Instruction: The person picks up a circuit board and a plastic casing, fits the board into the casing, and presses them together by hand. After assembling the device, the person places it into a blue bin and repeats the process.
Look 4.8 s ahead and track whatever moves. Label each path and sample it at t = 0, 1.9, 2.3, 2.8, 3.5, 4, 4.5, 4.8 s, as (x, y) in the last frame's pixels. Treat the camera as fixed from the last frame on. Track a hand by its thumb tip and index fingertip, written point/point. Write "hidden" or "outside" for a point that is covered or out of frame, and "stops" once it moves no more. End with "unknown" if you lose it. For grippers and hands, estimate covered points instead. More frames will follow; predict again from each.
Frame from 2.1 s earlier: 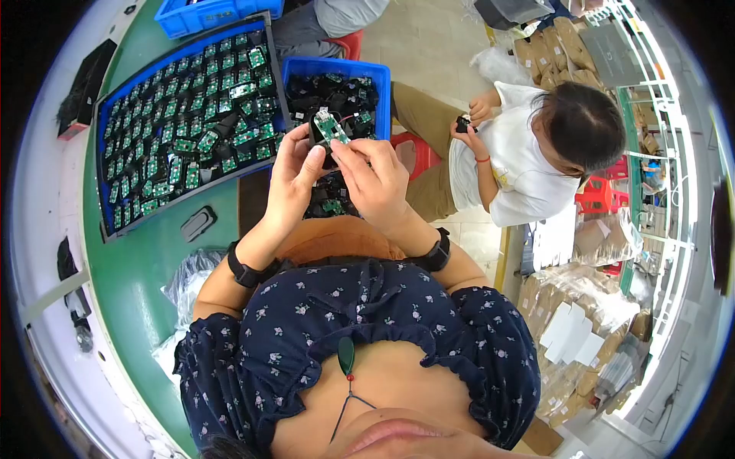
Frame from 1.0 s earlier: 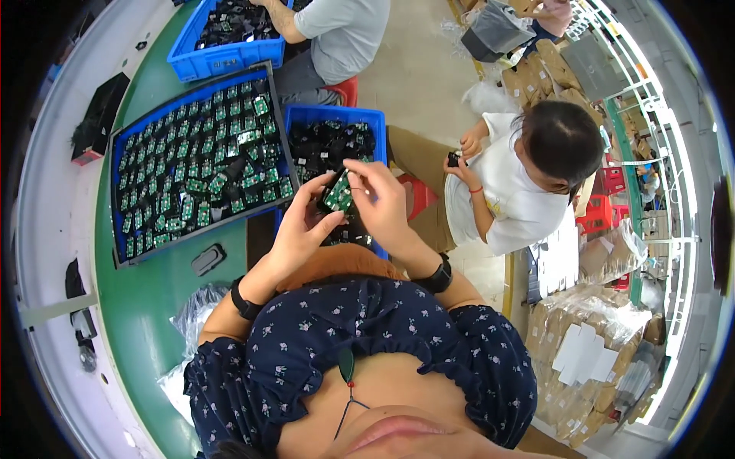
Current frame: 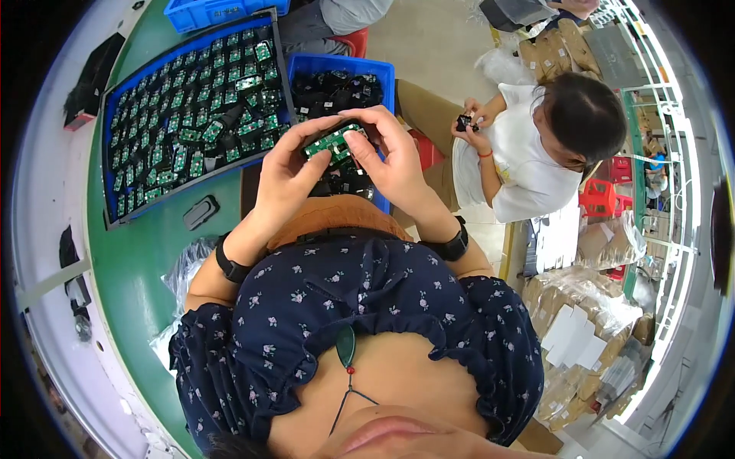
black plastic casing with green circuit board: (333, 142) (319, 145) (321, 148) (320, 150) (313, 151) (316, 151) (312, 153) (309, 140)
left hand: (330, 153)/(337, 118) (317, 157)/(321, 127) (318, 161)/(321, 129) (318, 162)/(319, 129) (311, 162)/(316, 124) (314, 165)/(319, 125) (314, 165)/(314, 127) (305, 152)/(303, 127)
right hand: (349, 138)/(349, 117) (344, 137)/(339, 129) (350, 130)/(346, 124) (345, 144)/(344, 138) (335, 156)/(343, 154) (338, 159)/(343, 156) (330, 156)/(332, 152) (328, 148)/(330, 135)

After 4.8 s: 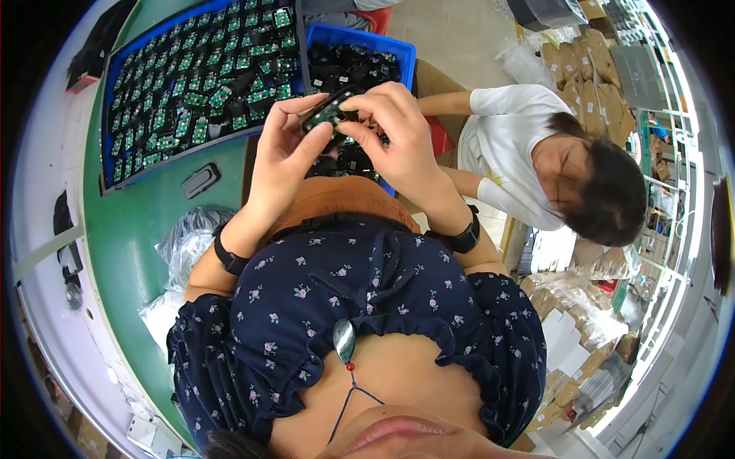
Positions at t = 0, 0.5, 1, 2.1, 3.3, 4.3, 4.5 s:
black plastic casing with green circuit board: (328, 112) (343, 107) (328, 107) (311, 120) (239, 99) stops
left hand: (325, 125)/(325, 98) (330, 136)/(331, 92) (343, 150)/(317, 93) (315, 150)/(297, 106) (222, 107)/(217, 112) (318, 206)/(317, 200) (327, 191)/(326, 186)
right hand: (350, 123)/(354, 110) (368, 118)/(374, 112) (353, 113)/(357, 103) (328, 125)/(329, 115) (353, 145)/(349, 150) (343, 147)/(347, 136) (345, 143)/(353, 138)

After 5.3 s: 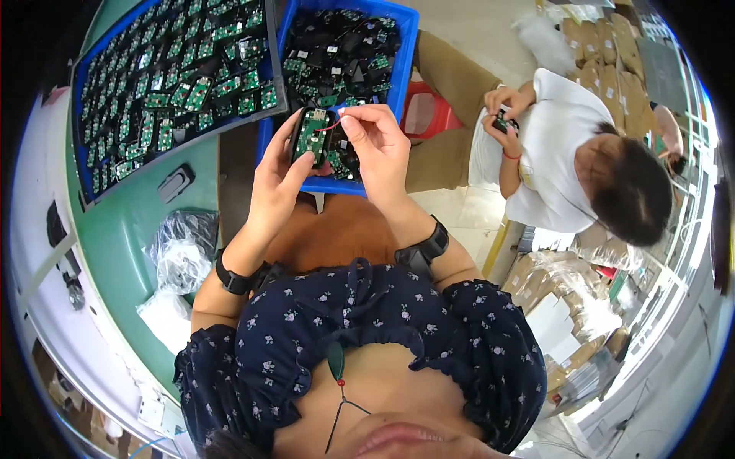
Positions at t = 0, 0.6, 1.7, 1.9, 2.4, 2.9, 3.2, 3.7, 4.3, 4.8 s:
black plastic casing with green circuit board: (311, 135) (285, 150) (256, 141) (262, 141) (255, 132) (291, 148) (297, 140) (290, 144) (288, 143) (288, 156)
left hand: (311, 154)/(303, 113) (288, 172)/(278, 110) (261, 166)/(244, 115) (258, 162)/(248, 115) (244, 152)/(238, 107) (276, 148)/(279, 109) (286, 146)/(287, 104) (281, 149)/(286, 108) (295, 169)/(283, 115) (305, 184)/(281, 123)
right hand: (349, 121)/(348, 112) (326, 152)/(320, 136) (299, 119)/(299, 99) (303, 113)/(302, 92) (302, 127)/(291, 115) (325, 133)/(320, 124) (324, 118)/(321, 112) (328, 156)/(335, 153) (334, 160)/(338, 162) (329, 170)/(332, 169)

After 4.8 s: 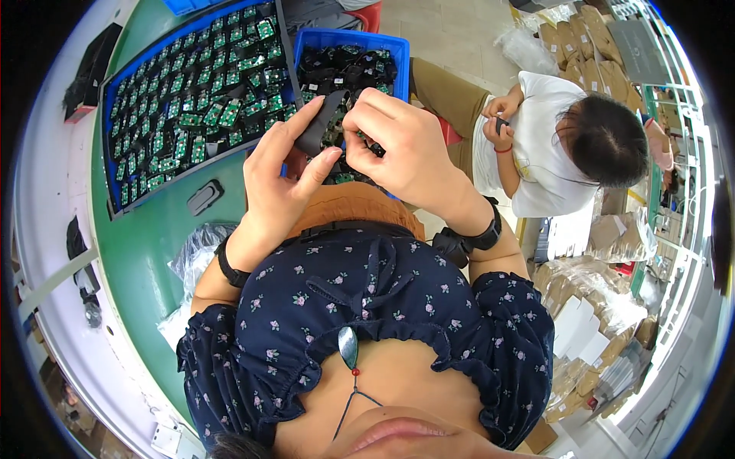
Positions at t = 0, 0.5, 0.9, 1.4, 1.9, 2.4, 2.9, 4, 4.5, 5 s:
black plastic casing with green circuit board: (325, 124) (319, 124) (324, 116) (317, 108) (307, 109) (329, 131) (302, 140) (229, 109) hidden hidden
left hand: (337, 151)/(320, 101) (330, 141)/(315, 98) (323, 136)/(324, 108) (325, 135)/(305, 100) (313, 132)/(293, 103) (326, 151)/(319, 124) (309, 158)/(285, 124) (221, 120)/(225, 115) (199, 88)/(192, 90) (312, 194)/(312, 182)
right hand: (356, 135)/(359, 130) (345, 145)/(344, 131) (348, 119)/(347, 112) (335, 108)/(340, 101) (333, 113)/(329, 107) (338, 128)/(335, 120) (320, 138)/(318, 128) (267, 121)/(267, 125) (357, 145)/(358, 152) (323, 149)/(336, 145)

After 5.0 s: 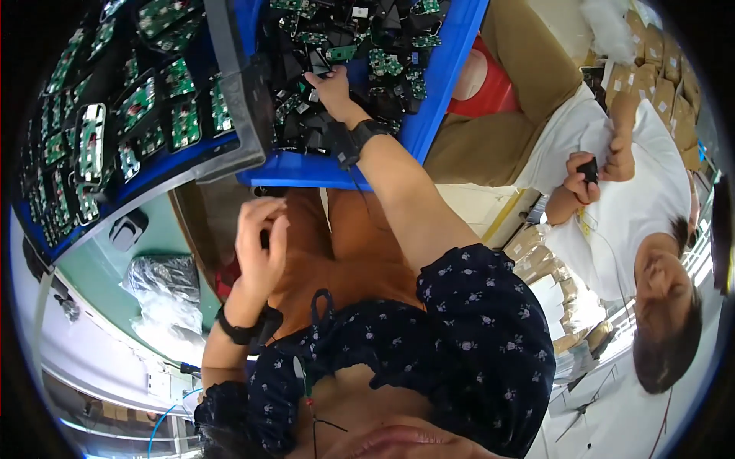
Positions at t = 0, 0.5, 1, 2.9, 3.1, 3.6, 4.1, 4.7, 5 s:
black plastic casing with green circuit board: (320, 75) (313, 76) (355, 173) outside outside outside outside outside outside
left hand: (280, 221)/(279, 205) (305, 125)/(300, 113) (354, 180)/(344, 134) outside outside/(366, 458) outside outside (295, 457)/outside (295, 458)/outside
right hand: (305, 74)/(327, 66) (309, 84)/(327, 73) (376, 204)/(394, 172) outside outside outside outside outside outside

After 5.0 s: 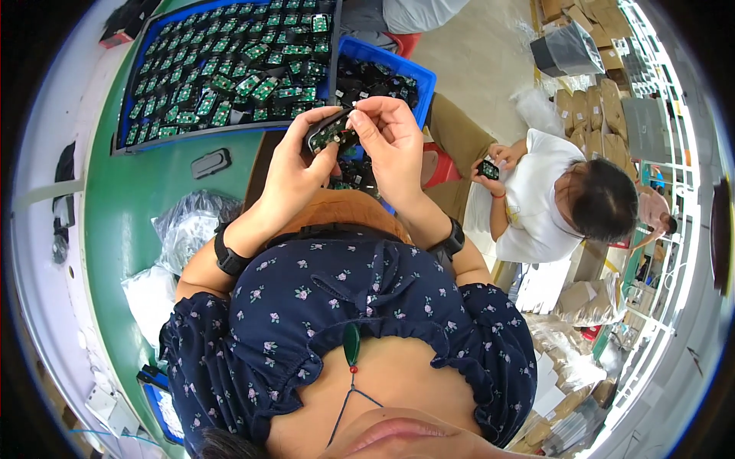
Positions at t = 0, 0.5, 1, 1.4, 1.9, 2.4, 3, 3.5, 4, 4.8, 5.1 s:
black plastic casing with green circuit board: (331, 133) (305, 126) (246, 121) (248, 123) (301, 112) (232, 117) (235, 286) (303, 343) (313, 354) (316, 371) (307, 367)
left hand: (338, 143)/(341, 112) (306, 127)/(297, 103) (246, 125)/(237, 118) (247, 122)/(242, 118) (296, 127)/(291, 103) (243, 121)/(228, 106) (246, 290)/(223, 277) (315, 357)/(297, 332) (320, 359)/(309, 345) (318, 369)/(306, 358) (309, 367)/(298, 355)
right hand: (360, 115)/(366, 102) (322, 104)/(321, 101) (260, 97)/(264, 99) (257, 107)/(256, 104) (306, 83)/(309, 82) (241, 98)/(246, 90) (221, 286)/(219, 279) (296, 342)/(295, 342) (302, 355)/(300, 354) (307, 378)/(305, 378) (296, 372)/(294, 371)

